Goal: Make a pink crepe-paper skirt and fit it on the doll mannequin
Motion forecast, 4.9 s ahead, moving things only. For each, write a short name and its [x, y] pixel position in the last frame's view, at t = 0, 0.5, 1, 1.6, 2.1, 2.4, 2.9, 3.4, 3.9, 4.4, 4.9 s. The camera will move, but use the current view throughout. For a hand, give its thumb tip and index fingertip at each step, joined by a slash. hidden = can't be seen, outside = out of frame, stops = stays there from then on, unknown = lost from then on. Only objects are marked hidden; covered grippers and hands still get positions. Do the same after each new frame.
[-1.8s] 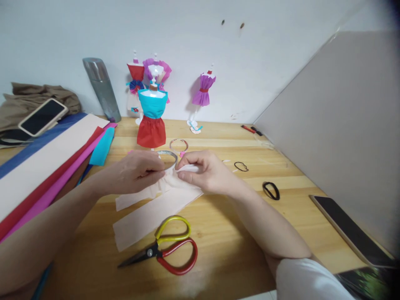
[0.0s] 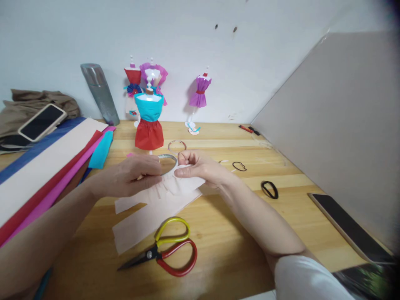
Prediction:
pale pink pleated crepe-paper skirt: [170, 183] [167, 172] [166, 168] [164, 170] [166, 171] [163, 171] [172, 180] stops
thin white tape roll: [165, 165] [159, 155] [159, 150] [158, 150] [159, 150] [159, 149] [165, 160] stops
left hand: [161, 177]/[144, 186] [159, 163]/[144, 176] [159, 157]/[143, 169] [158, 158]/[140, 169] [159, 159]/[142, 169] [158, 160]/[142, 169] [159, 172]/[142, 180] [161, 172]/[145, 182] [161, 176]/[148, 187] [159, 173]/[146, 183] [160, 171]/[145, 180]
right hand: [173, 179]/[185, 170] [186, 143]/[186, 146] [171, 169]/[179, 192] [173, 210]/[180, 213] [165, 179]/[176, 200] [166, 185]/[175, 207] [194, 144]/[185, 153] [183, 163]/[193, 163] [181, 161]/[178, 155] [181, 162]/[186, 159] [177, 170]/[182, 166]

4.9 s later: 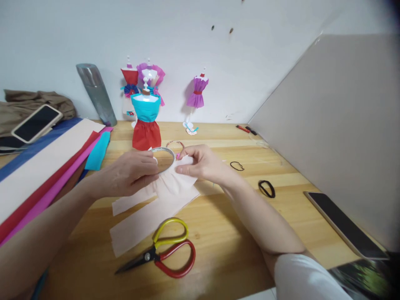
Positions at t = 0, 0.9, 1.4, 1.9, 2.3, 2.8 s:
right hand: [174, 171]/[180, 167] [174, 169]/[181, 172] [175, 169]/[177, 171] [173, 170]/[178, 172] [174, 172]/[176, 174] [172, 171]/[180, 170]

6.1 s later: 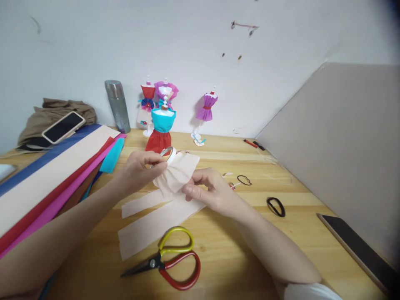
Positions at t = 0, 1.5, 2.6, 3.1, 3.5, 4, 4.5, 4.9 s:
pale pink pleated crepe-paper skirt: [175, 173] [176, 191] [177, 193] [177, 192] [179, 192] [181, 189] stops
right hand: [177, 190]/[187, 200] [181, 177]/[182, 184] [179, 178]/[183, 182] [179, 177]/[187, 179] [176, 179]/[189, 177] [179, 178]/[186, 177] [184, 173]/[185, 175] [183, 172]/[185, 177]

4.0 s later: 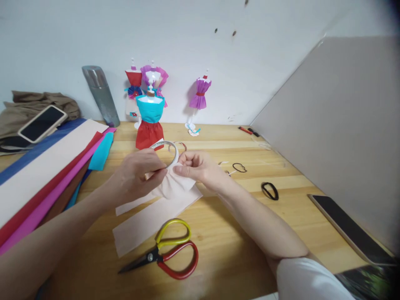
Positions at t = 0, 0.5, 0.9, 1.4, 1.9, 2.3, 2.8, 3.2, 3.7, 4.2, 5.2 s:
pale pink pleated crepe-paper skirt: [174, 183] [170, 184] [170, 184] [173, 184] [172, 178] [171, 173] [171, 174] [178, 199] [175, 223] [175, 211] [179, 196]
thin white tape roll: [165, 155] [163, 155] [163, 154] [165, 154] [163, 149] [160, 150] [160, 150] [176, 171] [183, 190] [183, 187] [183, 175]
left hand: [164, 167]/[154, 181] [162, 166]/[153, 180] [164, 166]/[155, 181] [167, 168]/[160, 181] [162, 162]/[155, 177] [159, 160]/[155, 171] [158, 160]/[155, 170] [168, 182]/[163, 190] [179, 211]/[173, 211] [159, 161]/[174, 161] [166, 167]/[166, 165]
right hand: [170, 172]/[179, 170] [176, 166]/[178, 168] [175, 165]/[177, 170] [169, 170]/[181, 166] [176, 167]/[178, 170] [178, 175]/[186, 179] [184, 196]/[189, 193] [192, 169]/[183, 170] [195, 198]/[187, 200] [200, 195]/[198, 202] [203, 181]/[197, 185]

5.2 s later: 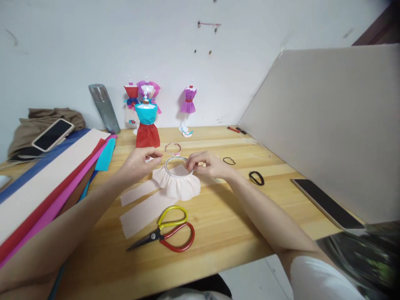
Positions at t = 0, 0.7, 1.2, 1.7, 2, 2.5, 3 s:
pale pink pleated crepe-paper skirt: [176, 184] [174, 180] [178, 167] [173, 187] [173, 188] [163, 177] [144, 170]
thin white tape roll: [178, 167] [177, 163] [182, 153] [172, 165] [171, 166] hidden hidden
left hand: [163, 159]/[163, 159] [162, 160]/[158, 166] [155, 154]/[153, 159] [171, 170]/[160, 180] [173, 174]/[155, 180] [165, 169]/[157, 177] [143, 159]/[135, 173]
right hand: [195, 170]/[191, 174] [194, 166]/[190, 170] [195, 160]/[193, 160] [182, 169]/[176, 169] [181, 170]/[175, 170] [187, 157]/[179, 149] [187, 176]/[186, 177]

